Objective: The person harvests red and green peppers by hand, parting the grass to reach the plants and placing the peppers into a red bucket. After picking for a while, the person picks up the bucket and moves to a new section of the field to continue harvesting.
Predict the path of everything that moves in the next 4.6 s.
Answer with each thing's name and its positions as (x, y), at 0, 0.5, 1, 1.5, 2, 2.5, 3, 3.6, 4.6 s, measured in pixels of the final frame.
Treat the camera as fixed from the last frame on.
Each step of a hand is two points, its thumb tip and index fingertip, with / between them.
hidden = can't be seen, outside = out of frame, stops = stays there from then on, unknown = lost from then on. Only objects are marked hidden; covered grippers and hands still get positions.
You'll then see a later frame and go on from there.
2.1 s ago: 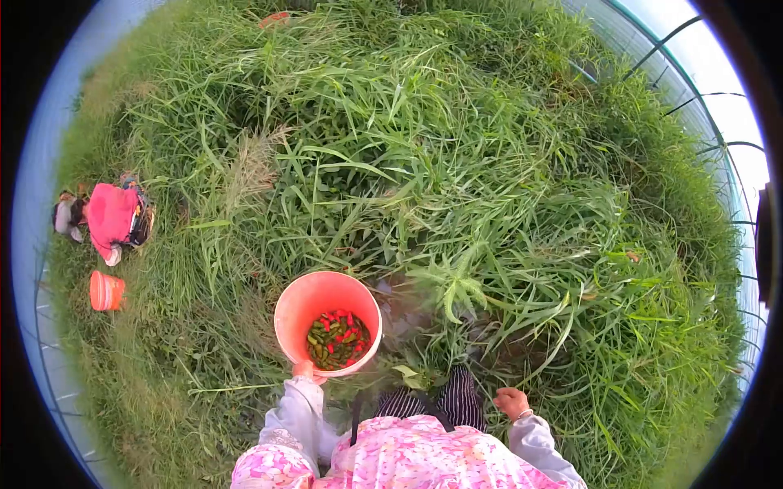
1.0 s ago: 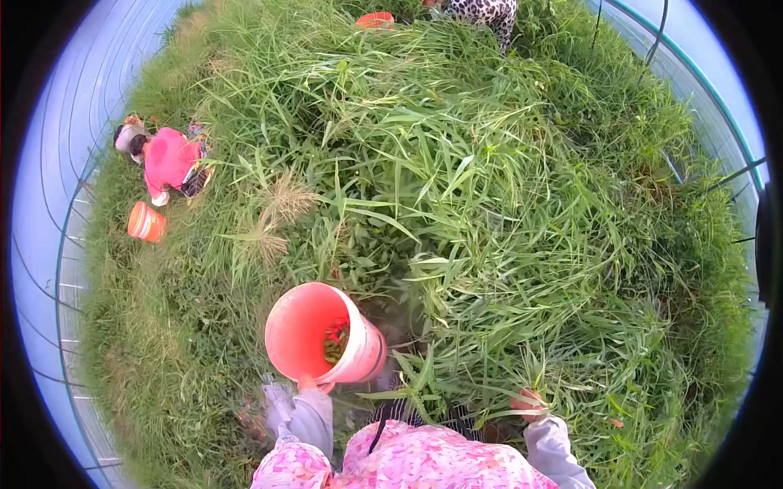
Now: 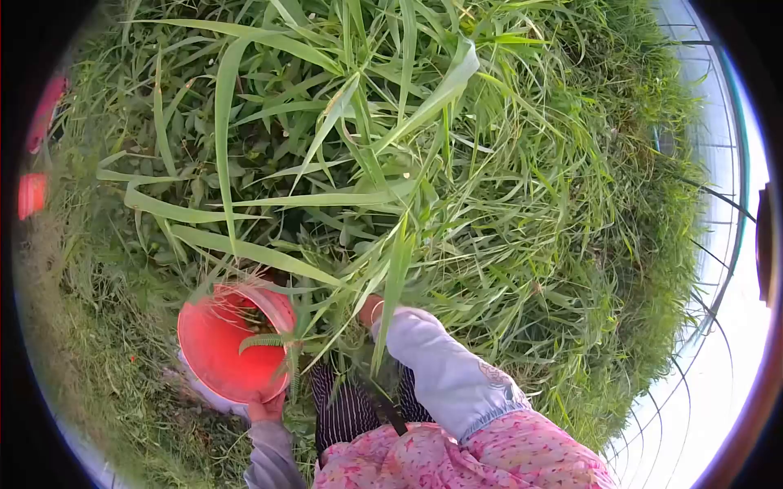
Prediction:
red plastic bucket: (237, 341) (243, 339) (262, 346) (287, 350) (288, 350) (295, 340) (301, 322) stops
left hand: (254, 388)/(260, 379) (253, 387)/(261, 381) (295, 388)/(293, 381) (314, 388)/(318, 379) (314, 382)/(320, 377) (327, 379)/(326, 383) (492, 136)/(472, 106) (533, 227)/(527, 217) (507, 236)/(491, 233)
right hand: (366, 315)/(360, 303) (559, 187)/(560, 173) (580, 213)/(578, 196) (502, 254)/(497, 238) (289, 104)/(265, 90) (478, 112)/(487, 78) (565, 205)/(563, 200) (519, 70)/(513, 59) (511, 177)/(499, 175)

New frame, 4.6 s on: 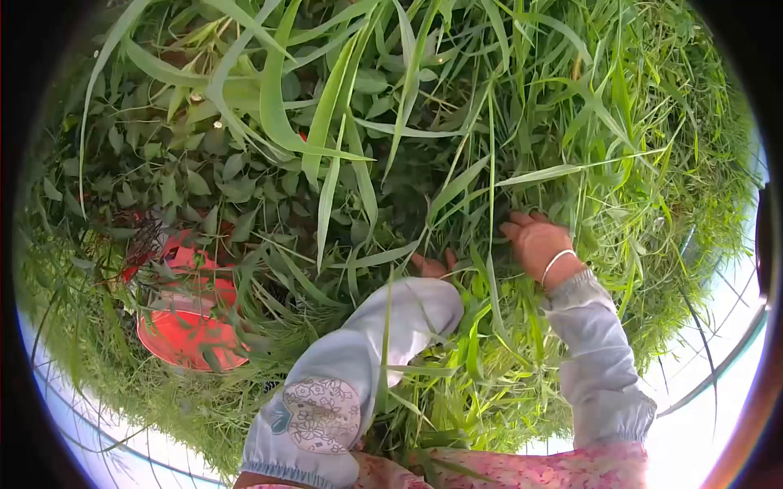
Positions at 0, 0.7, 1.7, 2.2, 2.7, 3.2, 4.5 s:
left hand: (475, 301)/(457, 284) (438, 225)/(434, 209) (256, 285)/(261, 262) (370, 301)/(386, 277) (466, 184)/(472, 168) (442, 236)/(449, 209) (264, 362)/(267, 347)
right hand: (523, 243)/(509, 228) (502, 265)/(495, 252) (465, 310)/(467, 297) (457, 274)/(465, 251) (515, 240)/(539, 217) (538, 243)/(548, 228) (532, 272)/(539, 249)

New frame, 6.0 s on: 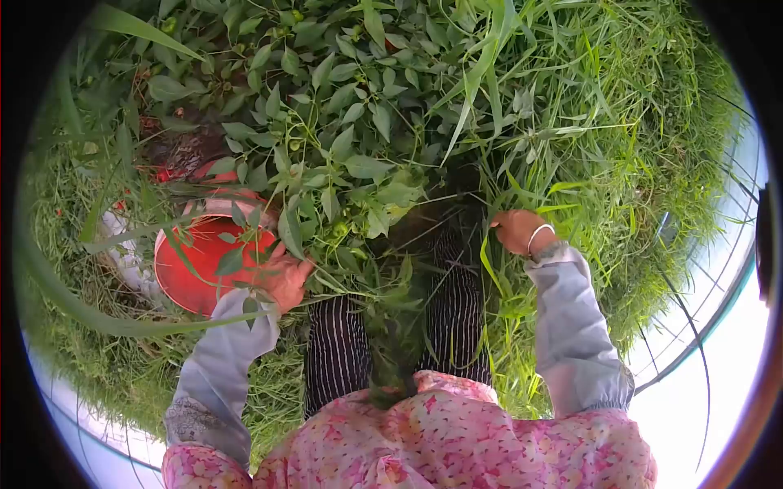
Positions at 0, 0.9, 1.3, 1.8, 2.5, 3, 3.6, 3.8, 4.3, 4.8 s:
left hand: (300, 282)/(313, 264) (375, 288)/(358, 285) (381, 264)/(376, 262) (378, 249)/(357, 256) (354, 253)/(348, 251) (419, 305)/(410, 285) unknown
right hand: (504, 231)/(496, 226) (405, 310)/(404, 287) (424, 303)/(420, 269) unknown

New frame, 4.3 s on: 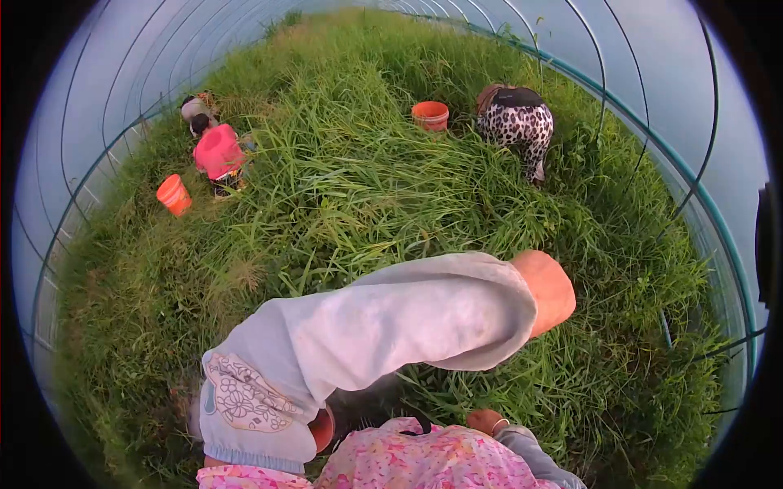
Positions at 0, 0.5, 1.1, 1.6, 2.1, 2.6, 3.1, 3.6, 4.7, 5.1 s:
left hand: (517, 312)/(525, 313) (292, 387)/(296, 381) (388, 373)/(389, 363) (348, 389)/(344, 387) (369, 418)/(372, 422) (403, 409)/(395, 421) (378, 431)/(382, 435) (340, 413)/(347, 415) (349, 420)/(357, 423) (355, 424)/(359, 427)
right hand: (468, 421)/(470, 422) (461, 394)/(464, 397) (461, 399)/(463, 401) (471, 406)/(473, 410) (426, 403)/(425, 406) (423, 403)/(423, 402) (382, 441)/(381, 435) (404, 414)/(402, 416) (402, 429)/(401, 431) (396, 440)/(400, 440)

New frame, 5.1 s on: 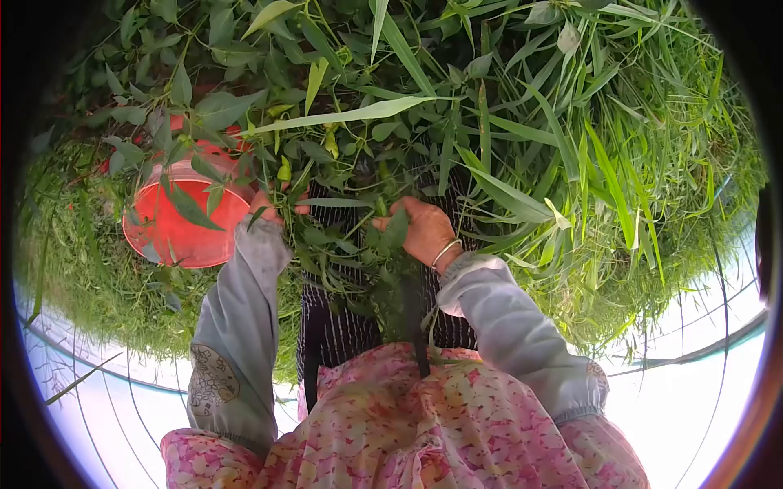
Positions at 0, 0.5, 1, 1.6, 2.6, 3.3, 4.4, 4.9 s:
small bunch of green peppers: (382, 208) (412, 280) (488, 266) hidden (494, 272) (354, 253) hidden hidden
left hand: (286, 183)/(298, 179) (281, 182)/(297, 178) (267, 179)/(285, 174) (263, 170)/(279, 169) (279, 171)/(297, 166) (282, 162)/(296, 167) (305, 181)/(314, 182) (292, 190)/(309, 186)
right hand: (387, 225)/(397, 216) (417, 276)/(407, 271) (499, 248)/(490, 240) (407, 254)/(395, 241) (494, 252)/(465, 243) (340, 253)/(327, 220) (204, 267)/(194, 230) (411, 193)/(414, 188)

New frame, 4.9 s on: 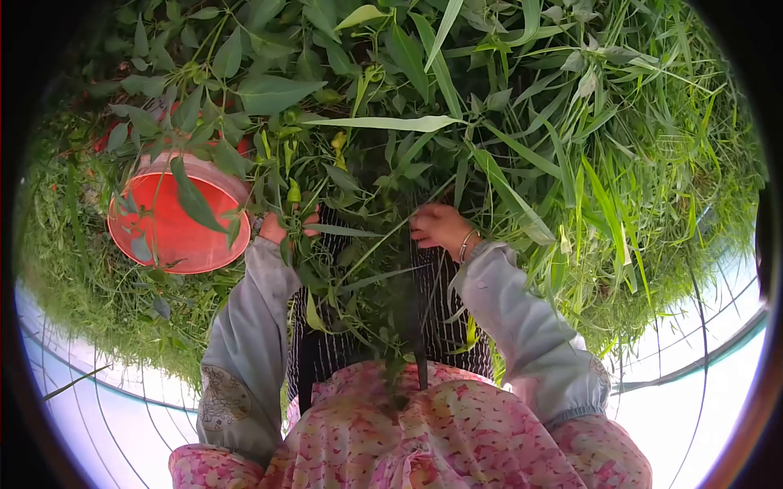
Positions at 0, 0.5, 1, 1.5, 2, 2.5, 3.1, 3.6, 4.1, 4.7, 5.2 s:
long green pepper: hidden hidden (448, 228) (402, 253) (377, 267) (348, 278) (348, 278) (345, 279) (377, 325) (335, 231) (306, 157)
left hand: (291, 202)/(309, 201) (301, 216)/(297, 195) (432, 216)/(441, 177) (382, 244)/(392, 198) (366, 289)/(357, 258) (356, 328)/(334, 313) (244, 258)/(229, 226) (376, 293)/(362, 270) (400, 332)/(393, 323) (396, 128)/(374, 122) (352, 207)/(347, 181)
right hand: (413, 217)/(413, 212) (395, 183)/(392, 182) (434, 214)/(430, 199) (408, 234)/(405, 209) (361, 275)/(345, 245) (359, 262)/(349, 248) (371, 265)/(360, 251) (379, 266)/(374, 257) (367, 268)/(364, 262) (361, 264)/(365, 258) (402, 281)/(384, 246)

